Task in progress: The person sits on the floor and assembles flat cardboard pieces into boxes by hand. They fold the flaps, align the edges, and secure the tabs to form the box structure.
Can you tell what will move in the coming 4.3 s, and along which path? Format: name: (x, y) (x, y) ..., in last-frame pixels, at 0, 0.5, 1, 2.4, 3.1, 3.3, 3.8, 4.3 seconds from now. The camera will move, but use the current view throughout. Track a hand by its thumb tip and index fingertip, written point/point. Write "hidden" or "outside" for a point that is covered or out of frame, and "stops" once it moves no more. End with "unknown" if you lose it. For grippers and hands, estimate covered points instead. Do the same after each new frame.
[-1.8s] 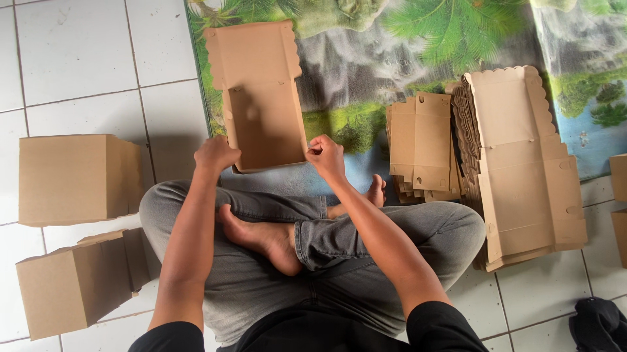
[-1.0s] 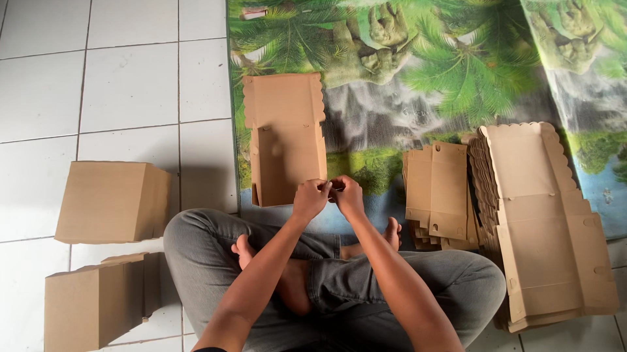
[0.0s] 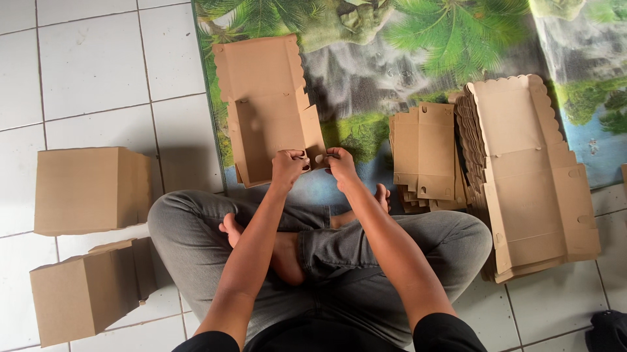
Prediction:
right hand: (325, 158)/(325, 153) (314, 159)/(319, 154) (310, 160)/(317, 155) (314, 161)/(313, 158) (316, 160)/(316, 157) (319, 159)/(317, 157) (315, 160)/(319, 156) (316, 161)/(329, 155)

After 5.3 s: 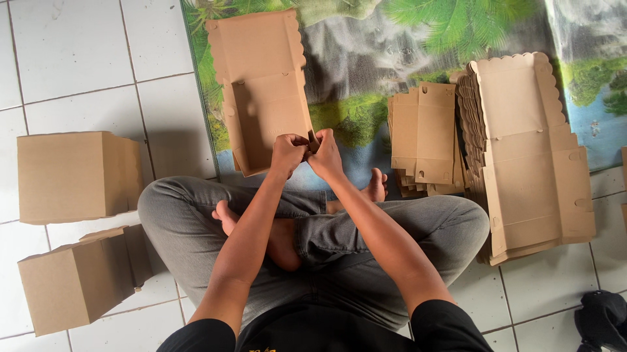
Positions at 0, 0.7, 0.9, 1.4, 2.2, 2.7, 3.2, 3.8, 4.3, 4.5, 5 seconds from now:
brown cardboard box with scalloped lid: (261, 90) (260, 91) (261, 92) (260, 91) (264, 93) (278, 87) stops
left hand: (306, 151)/(310, 143) (304, 149)/(308, 145) (307, 150)/(311, 144) (310, 152)/(312, 145) (307, 151)/(308, 145) (293, 129)/(296, 124) (269, 157)/(251, 147) (267, 156)/(260, 146) (272, 158)/(266, 148) stops
right hand: (305, 151)/(319, 138) (313, 146)/(310, 140) (316, 138)/(314, 140) (311, 141)/(313, 140) (310, 148)/(312, 143) (332, 138)/(335, 133) (267, 163)/(269, 155) (276, 154)/(277, 145) (271, 156)/(272, 147) (273, 153)/(270, 148) (275, 160)/(266, 152)

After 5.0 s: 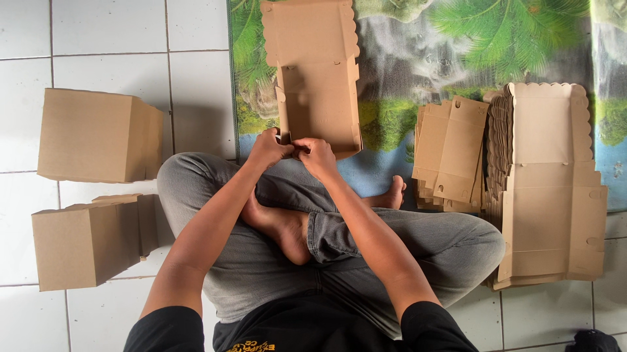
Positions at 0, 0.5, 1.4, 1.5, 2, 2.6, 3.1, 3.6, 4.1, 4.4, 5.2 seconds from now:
brown cardboard box with scalloped lid: (313, 78) (315, 79) (317, 82) (317, 81) (317, 81) (315, 78) (314, 95) (312, 94) (309, 99) (308, 105) (307, 111)
left hand: (296, 150)/(287, 141) (301, 150)/(289, 138) (292, 147)/(289, 142) (291, 144)/(290, 137) (291, 147)/(282, 152) (289, 147)/(277, 146) (281, 130)/(265, 131) (275, 118)/(270, 106) (274, 130)/(272, 100) (279, 133)/(281, 99) (275, 107)/(273, 98)
right hand: (300, 153)/(292, 143) (298, 150)/(295, 144) (301, 151)/(293, 142) (301, 150)/(294, 141) (332, 134)/(340, 117) (360, 145)/(361, 135) (346, 133)/(362, 126) (352, 126)/(356, 106) (345, 134)/(342, 106) (343, 138)/(342, 108) (341, 115)/(343, 118)

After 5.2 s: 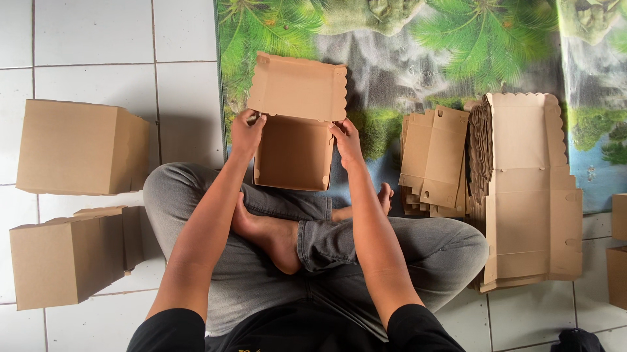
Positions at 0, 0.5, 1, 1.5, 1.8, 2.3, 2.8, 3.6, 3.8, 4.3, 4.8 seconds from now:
left hand: (264, 118)/(262, 109) (328, 137)/(324, 144) (335, 124)/(329, 132) (330, 127)/(326, 129) (330, 124)/(330, 129) (331, 130)/(332, 127) (330, 133)/(333, 128) stops

